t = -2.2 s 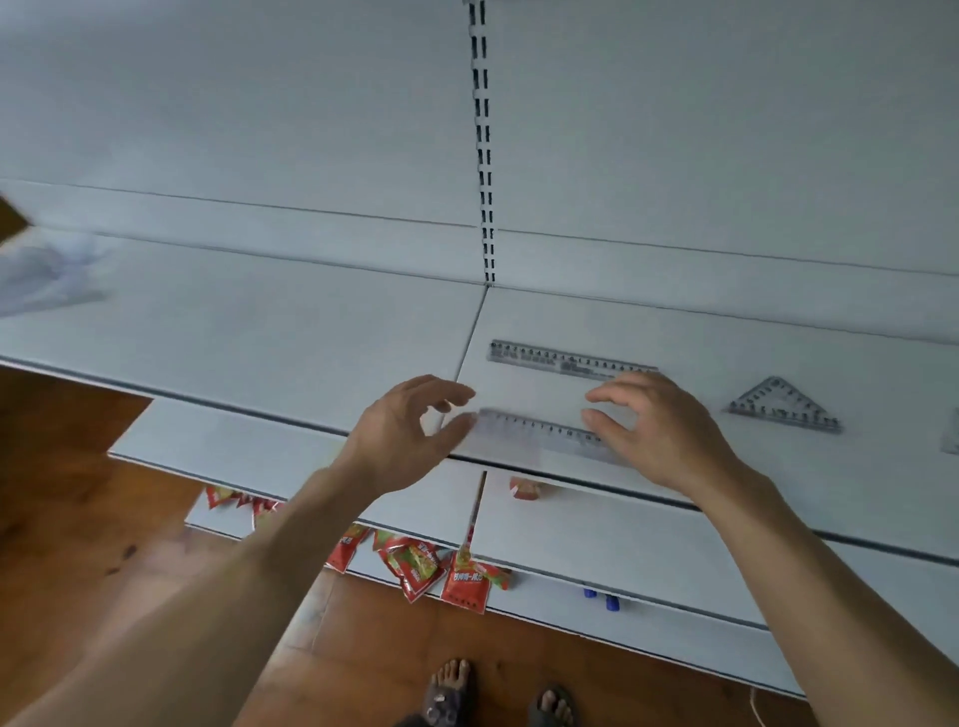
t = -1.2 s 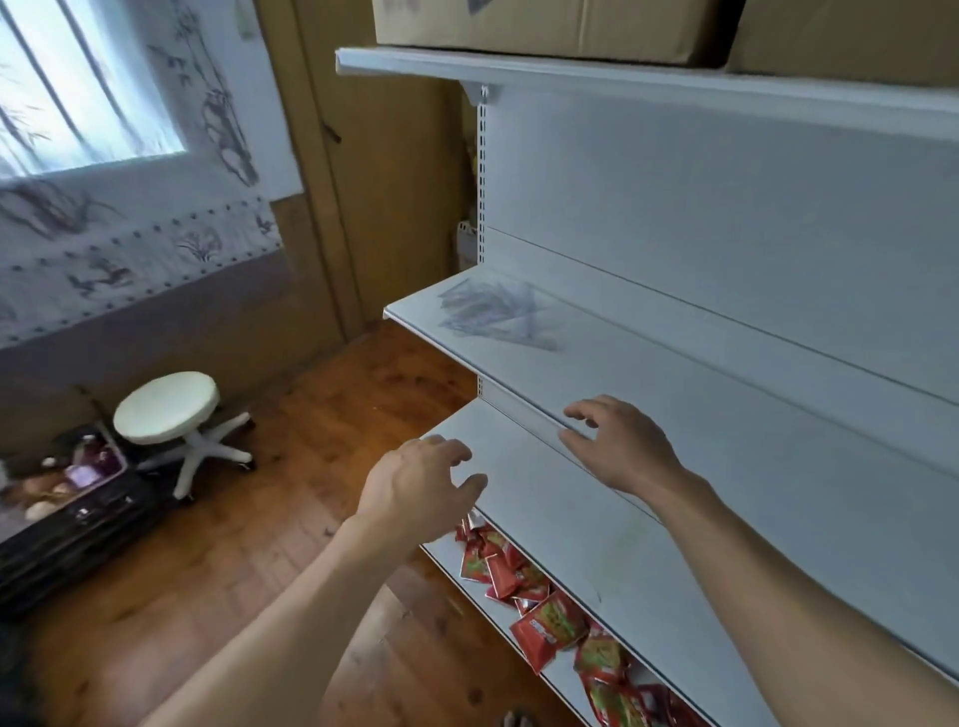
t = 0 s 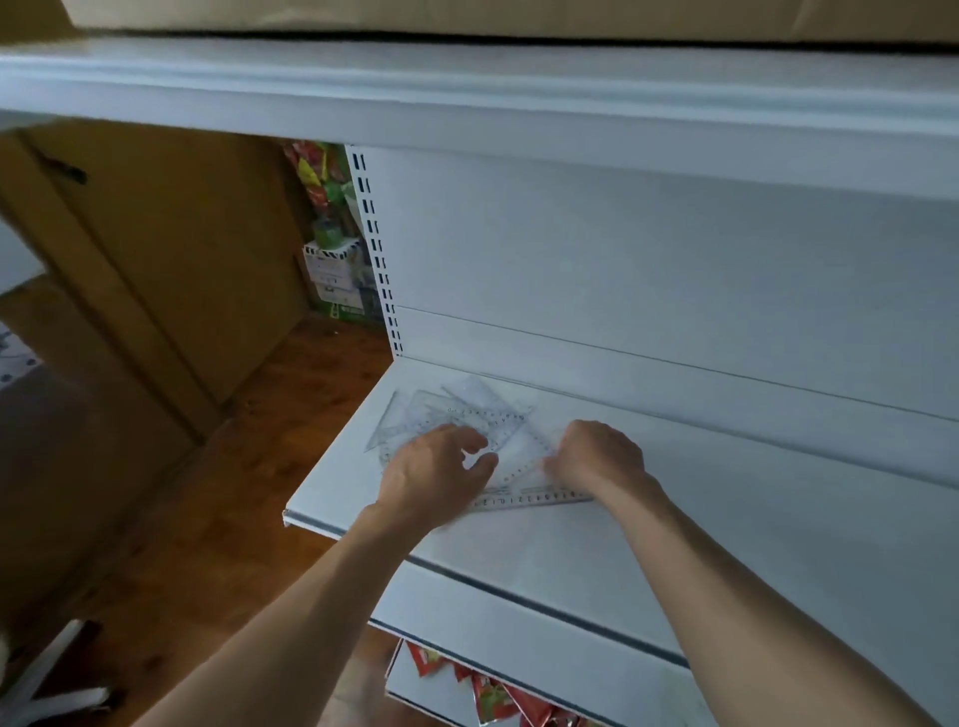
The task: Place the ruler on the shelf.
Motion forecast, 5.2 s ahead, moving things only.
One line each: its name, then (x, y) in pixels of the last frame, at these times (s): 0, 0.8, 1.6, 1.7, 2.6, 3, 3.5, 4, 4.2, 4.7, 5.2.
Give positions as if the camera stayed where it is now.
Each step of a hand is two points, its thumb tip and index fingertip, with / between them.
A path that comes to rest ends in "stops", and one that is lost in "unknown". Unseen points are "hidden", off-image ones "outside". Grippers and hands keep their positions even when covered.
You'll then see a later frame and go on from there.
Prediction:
clear ruler with fine markings: (502, 421) (555, 381) (711, 517) (781, 563) hidden outside outside outside outside outside outside
left hand: (498, 444)/(490, 435) (505, 396)/(492, 372) (632, 468)/(617, 454) (680, 495)/(664, 480) outside outside outside outside outside outside outside
right hand: (553, 457)/(566, 452) (614, 438)/(610, 443) (833, 595)/(864, 565) (904, 654)/(952, 616) unknown

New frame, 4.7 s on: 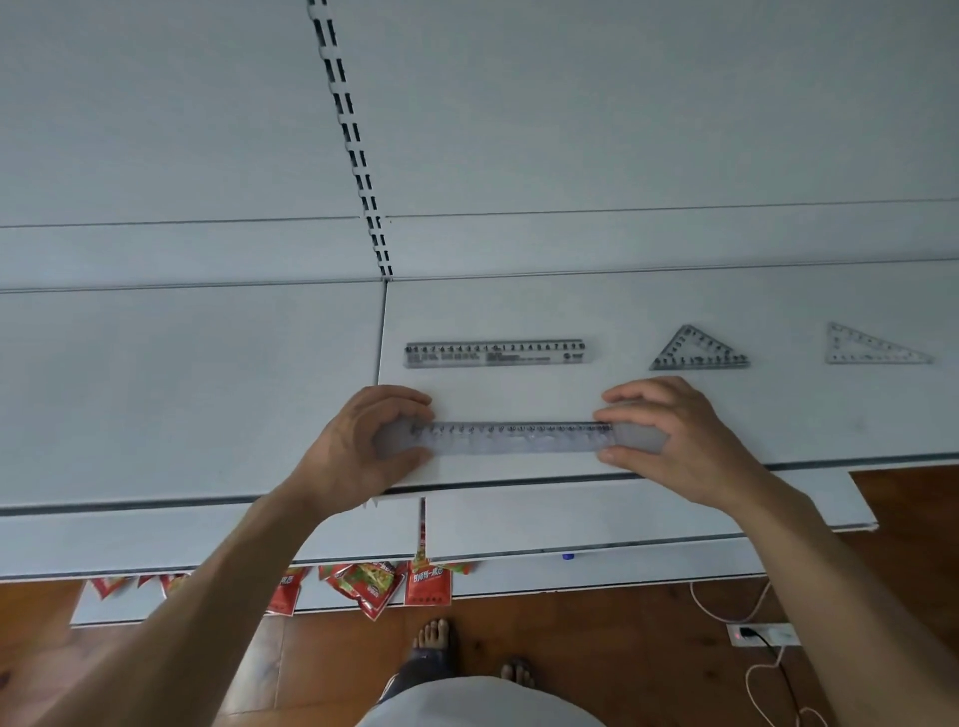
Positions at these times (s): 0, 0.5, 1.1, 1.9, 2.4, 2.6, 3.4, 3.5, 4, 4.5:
left hand: (425, 452)/(430, 416) (426, 450)/(431, 416) (433, 442)/(429, 408) outside outside outside outside outside outside outside
right hand: (599, 452)/(595, 417) (600, 451)/(593, 416) (604, 431)/(598, 399) (126, 500)/(130, 467) outside outside outside outside outside outside

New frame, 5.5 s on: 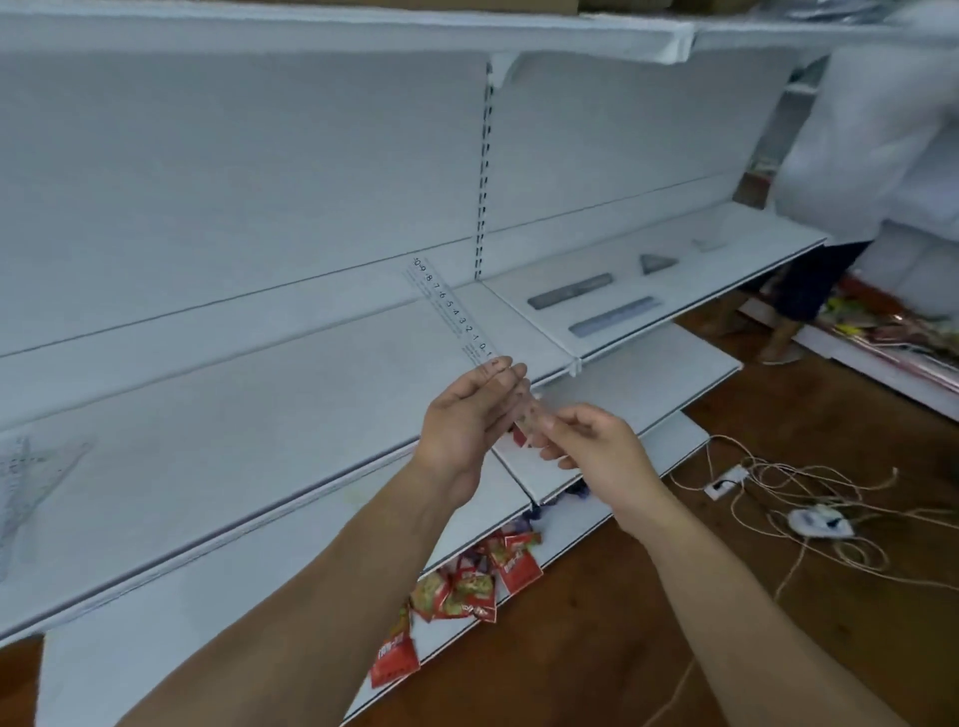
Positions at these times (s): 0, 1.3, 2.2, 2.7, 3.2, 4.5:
clear ruler with bold black numbers: (474, 343) (647, 267) (578, 280) stops
left hand: (513, 378)/(512, 365) (609, 262)/(601, 247) (549, 295)/(532, 282) (545, 304)/(531, 292) (543, 304)/(535, 295) (539, 295)/(528, 291)
right hand: (541, 417)/(535, 426) (707, 270)/(701, 273) (616, 271)/(606, 263) (610, 279)/(599, 273) (610, 279)/(597, 275) (596, 261)/(586, 258)

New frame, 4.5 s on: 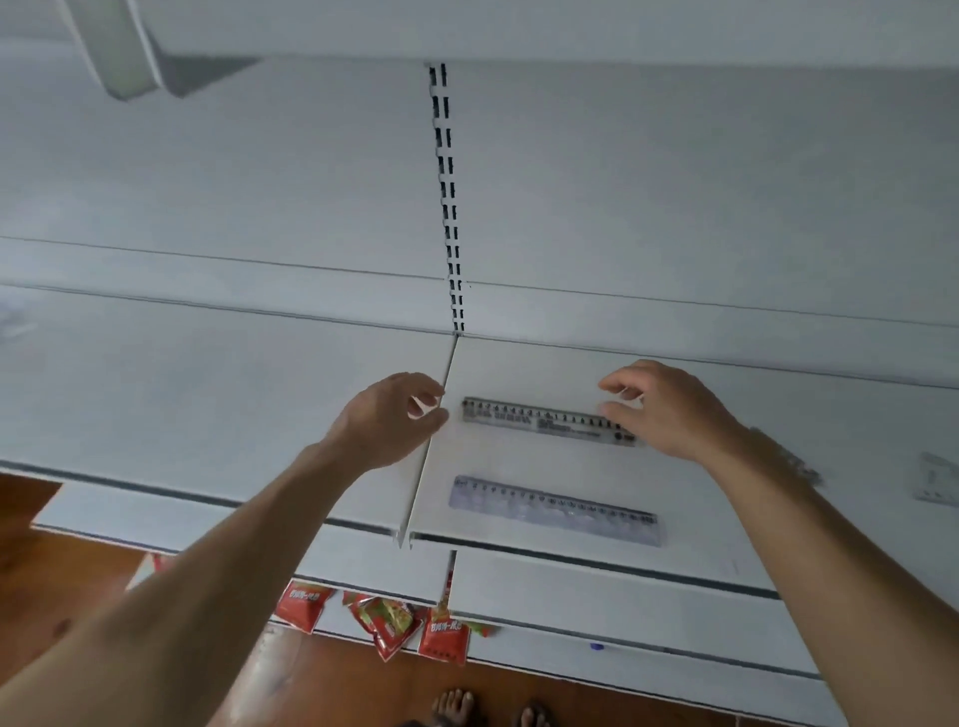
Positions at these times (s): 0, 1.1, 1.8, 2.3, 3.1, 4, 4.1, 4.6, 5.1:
left hand: (444, 409)/(444, 393) outside outside outside outside outside outside outside outside
right hand: (598, 403)/(600, 387) outside outside outside outside outside outside outside outside

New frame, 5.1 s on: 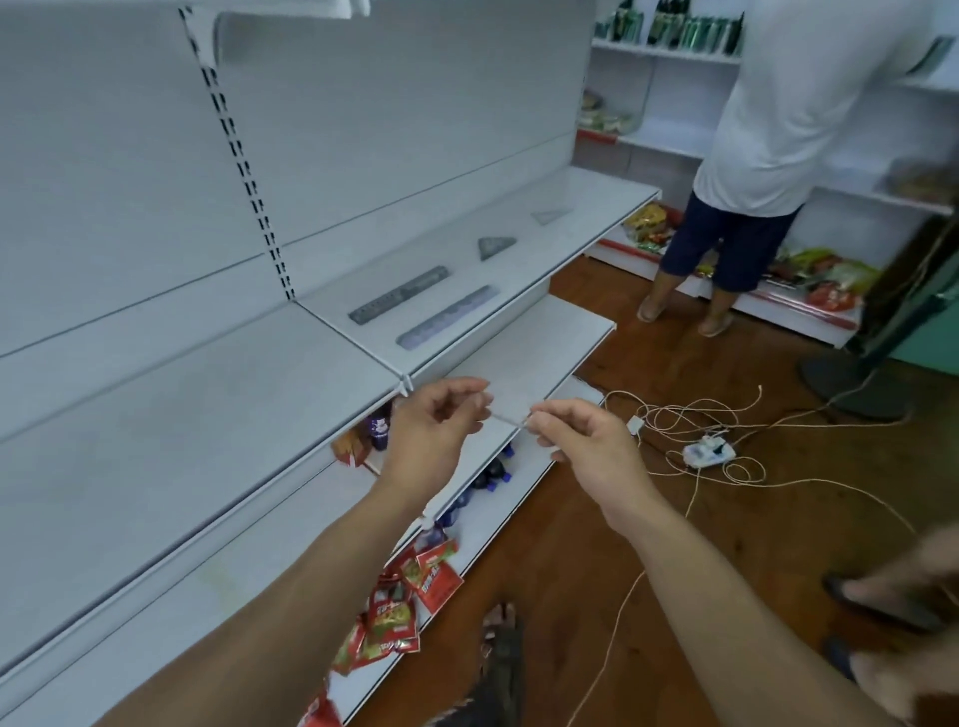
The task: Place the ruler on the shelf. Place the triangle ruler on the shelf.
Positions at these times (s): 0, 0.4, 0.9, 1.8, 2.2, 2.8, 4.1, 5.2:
faint transparent triangle ruler: (508, 415) (577, 273) (555, 231) (534, 251) (534, 252) (527, 257) stops
left hand: (480, 397)/(488, 387) (551, 277)/(557, 270) (532, 244)/(538, 230) (525, 258)/(508, 255) (526, 258)/(508, 256) (507, 260)/(488, 263) outside outside
right hand: (536, 418)/(528, 411) (597, 281)/(593, 281) (566, 238)/(564, 232) (545, 253)/(537, 245) (546, 252)/(536, 245) (514, 238)/(507, 239) outside outside

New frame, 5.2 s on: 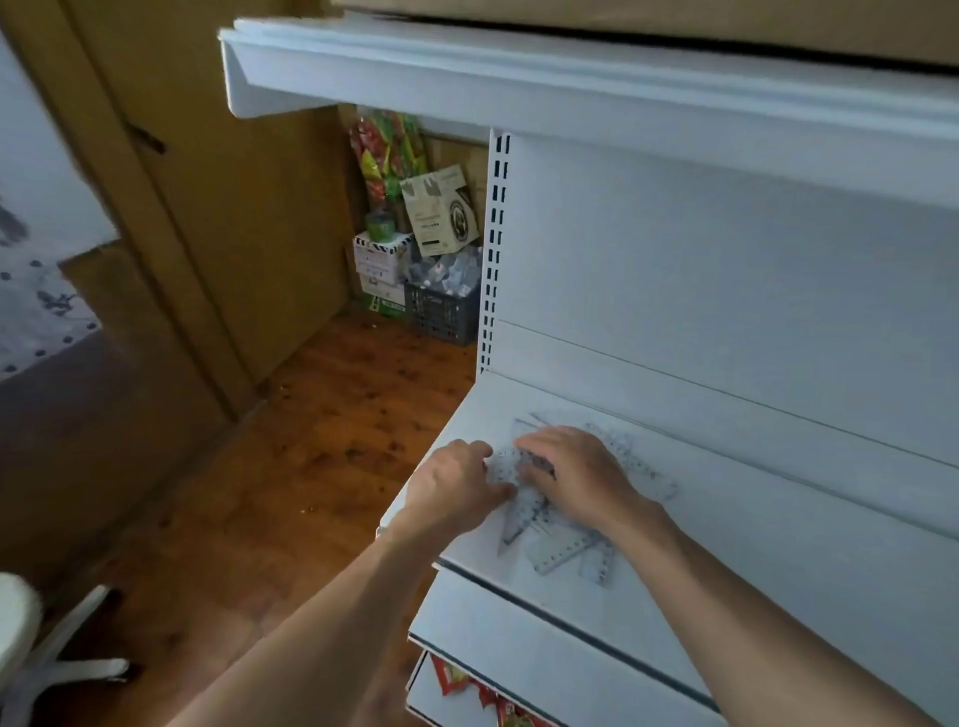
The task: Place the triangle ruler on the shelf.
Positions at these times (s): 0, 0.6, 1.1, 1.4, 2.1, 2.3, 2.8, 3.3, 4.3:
clear triangle ruler with black numbers: (509, 463) (531, 438) (686, 495) outside hidden hidden hidden hidden outside
left hand: (515, 473)/(490, 438) (512, 445)/(515, 441) (651, 498)/(657, 489) (948, 692)/outside unknown
right hand: (520, 462)/(515, 437) (546, 443)/(543, 431) (726, 525)/(710, 535) outside unknown

